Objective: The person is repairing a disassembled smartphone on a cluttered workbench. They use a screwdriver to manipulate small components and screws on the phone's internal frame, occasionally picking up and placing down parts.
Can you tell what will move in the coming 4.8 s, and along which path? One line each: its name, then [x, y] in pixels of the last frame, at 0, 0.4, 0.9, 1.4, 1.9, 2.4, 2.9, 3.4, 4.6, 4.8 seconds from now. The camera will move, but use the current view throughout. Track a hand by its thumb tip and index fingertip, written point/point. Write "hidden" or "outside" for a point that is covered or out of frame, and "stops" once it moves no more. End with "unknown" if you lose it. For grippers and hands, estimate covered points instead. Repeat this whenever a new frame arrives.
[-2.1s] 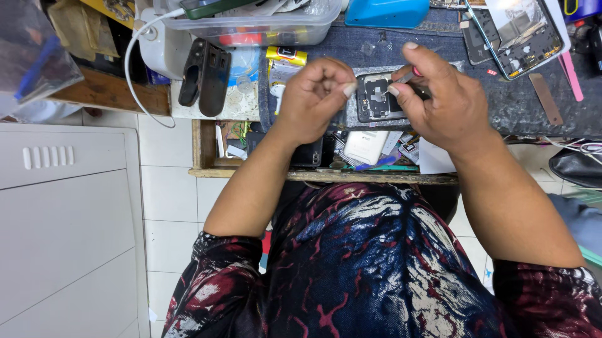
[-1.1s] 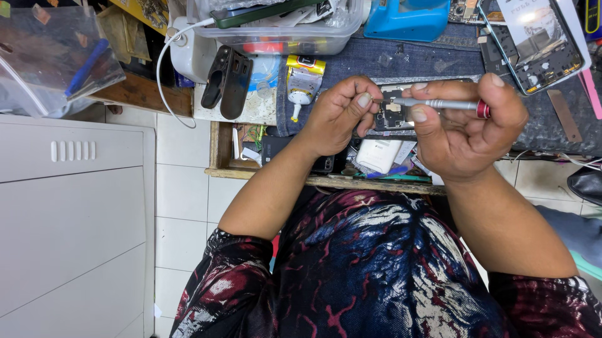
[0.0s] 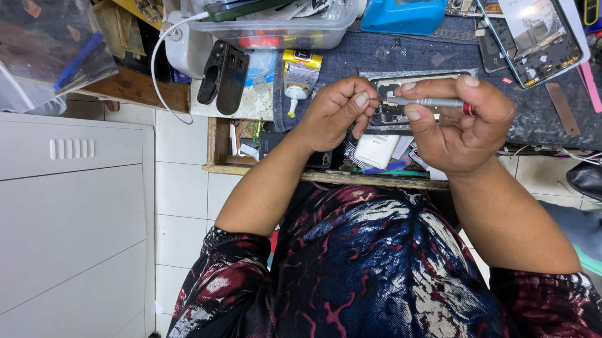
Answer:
silver precision screwdriver with red cap: [427, 102] [423, 96] [400, 79] [397, 82] [382, 77] [395, 85] [500, 80] [475, 103] [453, 98] [443, 98]
left hand: [364, 96]/[374, 103] [371, 95]/[377, 98] [356, 106]/[383, 90] [354, 103]/[376, 82] [368, 64]/[381, 46] [379, 55]/[382, 47] [401, 53]/[408, 50] [401, 51]/[400, 41] [371, 70]/[380, 75] [371, 75]/[379, 79]
right hand: [410, 106]/[463, 82] [405, 100]/[440, 71] [392, 86]/[402, 58] [392, 89]/[389, 69] [393, 78]/[378, 46] [395, 90]/[385, 61] [500, 81]/[520, 58] [478, 105]/[493, 88] [455, 99]/[471, 91] [446, 99]/[462, 93]

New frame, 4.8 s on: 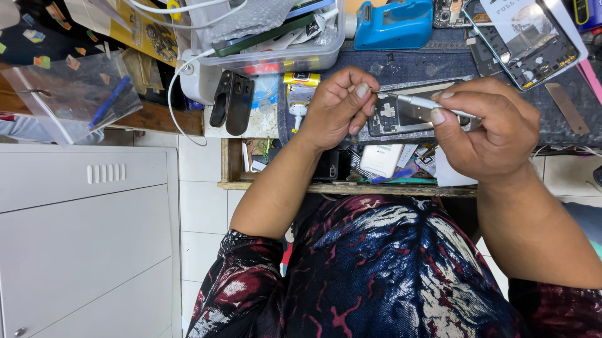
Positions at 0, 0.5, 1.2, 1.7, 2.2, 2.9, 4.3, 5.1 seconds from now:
silver precision screwdriver with red cap: [431, 104] [421, 105] [387, 112] hidden hidden hidden [475, 98] [419, 102]
left hand: [365, 87]/[374, 90] [366, 88]/[374, 91] [359, 127]/[381, 115] [359, 128]/[380, 117] [360, 101]/[354, 98] [355, 92]/[360, 78] [392, 66]/[392, 71] [373, 83]/[375, 90]
right hand: [434, 105]/[448, 98] [426, 108]/[439, 104] [396, 110]/[388, 101] [394, 111]/[375, 103] [383, 109]/[386, 99] [384, 115]/[380, 101] [469, 93]/[484, 88] [427, 106]/[432, 102]

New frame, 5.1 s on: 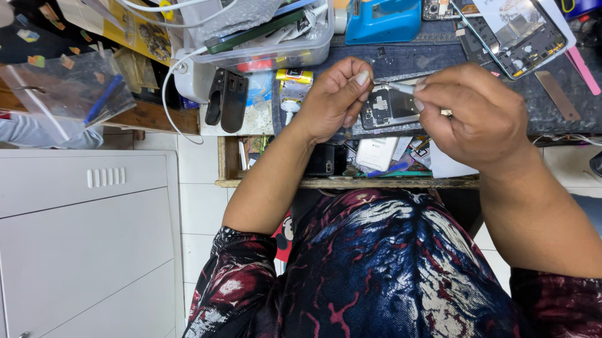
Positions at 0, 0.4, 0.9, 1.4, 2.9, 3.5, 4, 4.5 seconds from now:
silver precision screwdriver with red cap: [410, 90] [383, 100] hidden hidden [495, 95] [466, 87] [440, 94] [422, 99]
left hand: [365, 75]/[367, 82] [362, 106]/[363, 102] [352, 120]/[364, 110] [345, 111]/[345, 104] [382, 67]/[383, 64] [382, 65]/[380, 73] [378, 81]/[379, 88] [381, 94]/[380, 97]
right hand: [419, 94]/[422, 90] [403, 106]/[395, 95] [377, 104]/[372, 99] [368, 103]/[364, 90] [503, 93]/[510, 82] [464, 86]/[477, 76] [443, 92]/[456, 84] [428, 104]/[433, 95]

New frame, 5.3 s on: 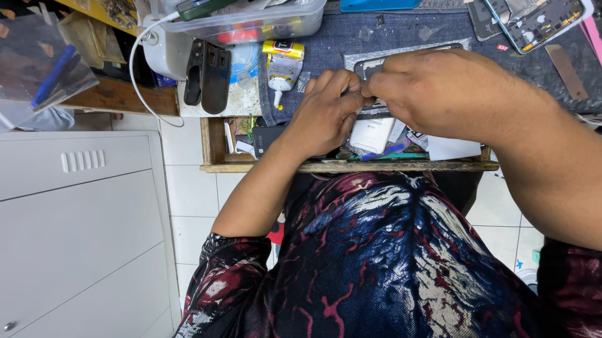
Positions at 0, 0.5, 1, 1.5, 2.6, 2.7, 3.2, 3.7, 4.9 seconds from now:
silver precision screwdriver with red cap: hidden hidden hidden [512, 55] [499, 87] [494, 86] [453, 84] [417, 84] hidden
left hand: [352, 117]/[370, 103] [363, 116]/[366, 79] [360, 118]/[365, 76] [366, 76]/[370, 52] [382, 36]/[374, 26] [382, 37]/[372, 30] [364, 66]/[367, 59] [353, 70]/[363, 72] [348, 116]/[362, 96]
right hand: [389, 98]/[380, 91] [380, 96]/[367, 84] [372, 100]/[360, 88] [503, 57]/[515, 34] [497, 87]/[508, 78] [494, 87]/[506, 76] [450, 86]/[468, 72] [421, 86]/[438, 76] [375, 91]/[372, 87]

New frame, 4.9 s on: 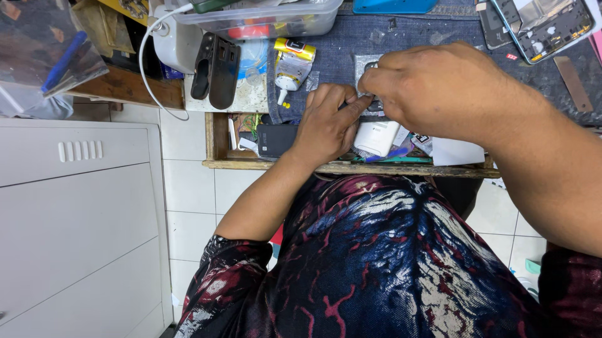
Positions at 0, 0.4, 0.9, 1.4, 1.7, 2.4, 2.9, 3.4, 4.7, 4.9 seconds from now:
silver precision screwdriver with red cap: hidden hidden hidden hidden hidden [512, 120] [521, 118] [491, 112] [454, 98] [456, 100]
left hand: [356, 118]/[372, 98] [357, 118]/[369, 100] [371, 119]/[366, 92] [365, 119]/[362, 97] [368, 120]/[369, 93] [396, 36]/[398, 39] [406, 20]/[405, 10] [386, 68]/[385, 72] [388, 76]/[393, 69] [389, 106]/[396, 95]
right hand: [387, 93]/[384, 89] [384, 97]/[374, 90] [376, 98]/[365, 82] [374, 116]/[369, 101] [406, 141]/[392, 122] [510, 120]/[531, 108] [518, 117]/[539, 109] [498, 116]/[522, 107] [454, 102]/[478, 103] [468, 107]/[475, 101]

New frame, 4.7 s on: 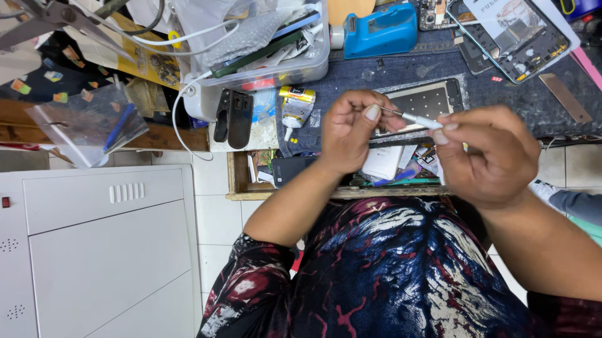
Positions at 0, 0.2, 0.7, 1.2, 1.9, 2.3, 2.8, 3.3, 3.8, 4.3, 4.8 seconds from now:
silver precision screwdriver with red cap: [431, 124] [433, 125] hidden hidden hidden hidden hidden [510, 93] [524, 112] [531, 102] [480, 122]
left hand: [376, 109]/[380, 102] [383, 133]/[388, 123] [371, 146]/[390, 135] [374, 144]/[386, 133] [379, 144]/[381, 101] [379, 143]/[381, 104] [378, 143]/[382, 100] [371, 110]/[372, 86] [380, 75]/[382, 72] [382, 79]/[384, 79] [405, 102]/[413, 105]
right hand: [432, 127]/[451, 127] [445, 130]/[448, 125] [410, 136]/[414, 132] [408, 136]/[410, 132] [397, 129]/[384, 114] [388, 134]/[383, 114] [392, 127]/[381, 114] [516, 98]/[531, 70] [517, 115]/[538, 91] [517, 102]/[552, 95] [463, 122]/[508, 121]

